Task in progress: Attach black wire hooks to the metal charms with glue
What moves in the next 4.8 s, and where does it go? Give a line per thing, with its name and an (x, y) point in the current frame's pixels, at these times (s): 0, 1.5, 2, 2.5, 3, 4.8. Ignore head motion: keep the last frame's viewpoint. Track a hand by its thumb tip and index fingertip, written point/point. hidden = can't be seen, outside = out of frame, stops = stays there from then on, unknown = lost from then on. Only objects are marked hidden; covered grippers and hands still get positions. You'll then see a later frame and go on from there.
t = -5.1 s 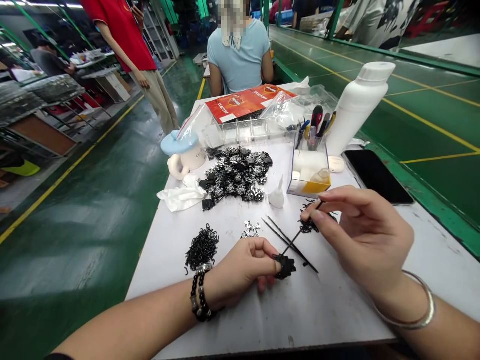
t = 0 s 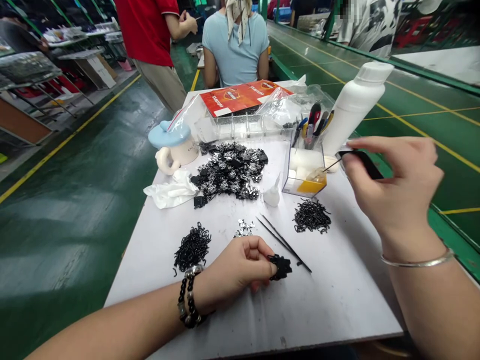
black and silver metal charm: (280, 267) (277, 272) (278, 274) (278, 268) (340, 232) hidden
thin black applicator stick: (337, 161) (326, 171) stops
left hand: (276, 276)/(271, 261) (267, 278)/(278, 269) (268, 278)/(278, 268) (266, 275)/(279, 257) (260, 270)/(261, 244) (210, 210)/(213, 206)
right hand: (350, 164)/(361, 139) (285, 275)/(279, 263) (286, 272)/(281, 268) (282, 269)/(278, 263) (334, 244)/(333, 234) unknown

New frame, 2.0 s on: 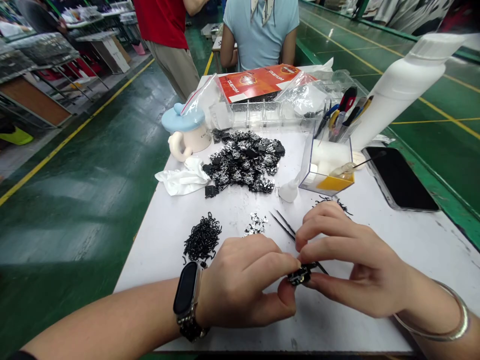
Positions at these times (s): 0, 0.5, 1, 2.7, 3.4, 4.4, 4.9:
black and silver metal charm: (300, 275) (302, 268) (395, 238) hidden hidden hidden hidden
small translucent glue bottle: (288, 191) (288, 191) (288, 191) (288, 191) (288, 191) (321, 191) (351, 186)
left hand: (287, 277)/(299, 268) (285, 274)/(307, 258) (279, 268)/(290, 241) (223, 199)/(225, 195) (239, 205)/(244, 196) unknown
right hand: (309, 273)/(304, 269) (304, 270)/(302, 263) (385, 251)/(384, 238) unknown

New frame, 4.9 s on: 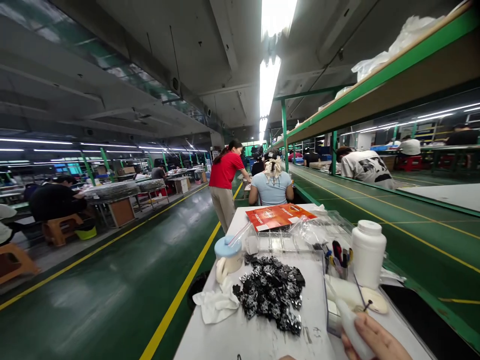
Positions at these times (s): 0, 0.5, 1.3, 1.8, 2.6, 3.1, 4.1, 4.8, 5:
small translucent glue bottle: (360, 331) (381, 328) outside outside outside outside (332, 341) (322, 333) (322, 333)

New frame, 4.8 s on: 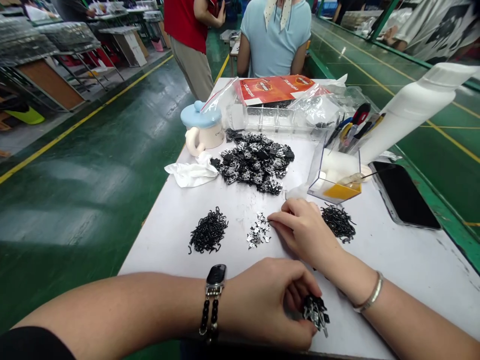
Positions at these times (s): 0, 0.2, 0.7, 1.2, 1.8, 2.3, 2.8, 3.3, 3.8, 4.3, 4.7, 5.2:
black and silver metal charm: (316, 313) (313, 287) (298, 243) (296, 239) (294, 239) (293, 236) (295, 239) (296, 239) (296, 240) (295, 241) (298, 244) (298, 239)
tiny silver metal piece: (268, 218) (286, 215) (297, 221) (298, 226) (300, 234) (300, 234) (303, 236) (303, 237) (301, 238) (301, 239) (303, 240) (302, 233)
left hand: (316, 340)/(323, 305) (310, 303)/(314, 273) (301, 262)/(294, 230) (301, 255)/(295, 227) (294, 253)/(303, 222) (294, 251)/(301, 223) (294, 253)/(302, 224) (295, 254)/(303, 226) (295, 256)/(302, 226) (295, 257)/(303, 230) (297, 262)/(306, 231) (300, 258)/(302, 228)
right hand: (274, 220)/(270, 222) (291, 218)/(287, 218) (300, 223)/(306, 226) (313, 232)/(302, 229) (306, 240)/(302, 237) (305, 236)/(301, 237) (308, 239)/(305, 241) (310, 241)/(311, 246) (309, 243)/(309, 248) (310, 243)/(310, 249) (310, 242)/(312, 251) (304, 235)/(302, 240)

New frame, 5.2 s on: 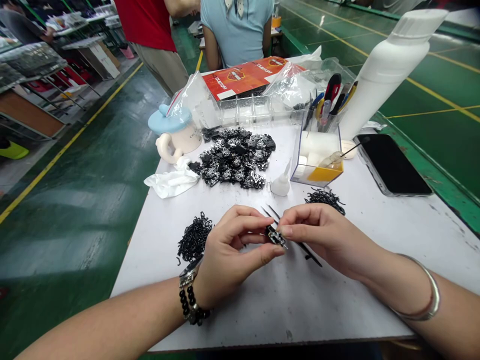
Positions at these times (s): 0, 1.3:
black and silver metal charm: (275, 236) (269, 226)
left hand: (280, 255)/(276, 224) (276, 241)/(277, 212)
right hand: (279, 232)/(280, 236) (294, 238)/(278, 232)

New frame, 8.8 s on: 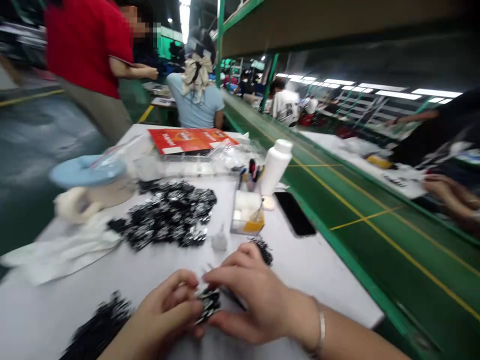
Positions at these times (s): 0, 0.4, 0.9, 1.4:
black and silver metal charm: (208, 303) (202, 318) (208, 303) (203, 312)
right hand: (206, 329)/(198, 280) (214, 323)/(206, 292) (223, 304)/(214, 274) (218, 316)/(214, 274)

